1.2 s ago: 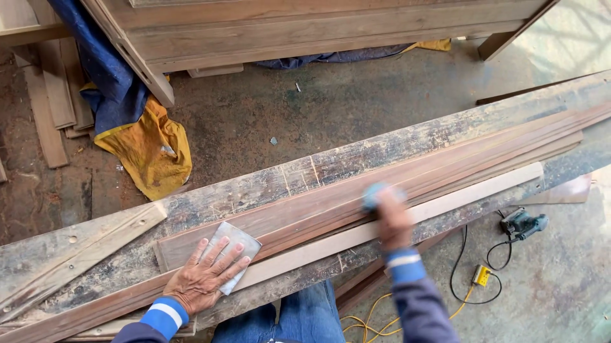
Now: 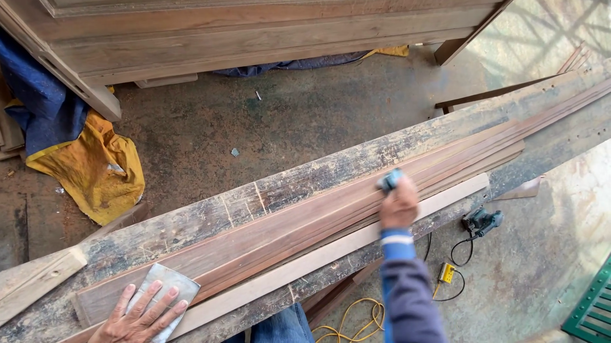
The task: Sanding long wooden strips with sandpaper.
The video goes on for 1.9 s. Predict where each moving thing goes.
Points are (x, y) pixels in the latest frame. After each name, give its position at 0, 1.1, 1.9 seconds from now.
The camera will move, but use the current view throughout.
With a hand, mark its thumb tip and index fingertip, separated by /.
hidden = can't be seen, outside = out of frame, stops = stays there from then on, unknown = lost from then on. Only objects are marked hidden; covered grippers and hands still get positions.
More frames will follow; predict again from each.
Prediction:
folded blue sandpaper: (390, 181) (368, 200) (220, 274)
right hand: (373, 184)/(373, 190) (349, 203)/(351, 209) (233, 277)/(230, 265)

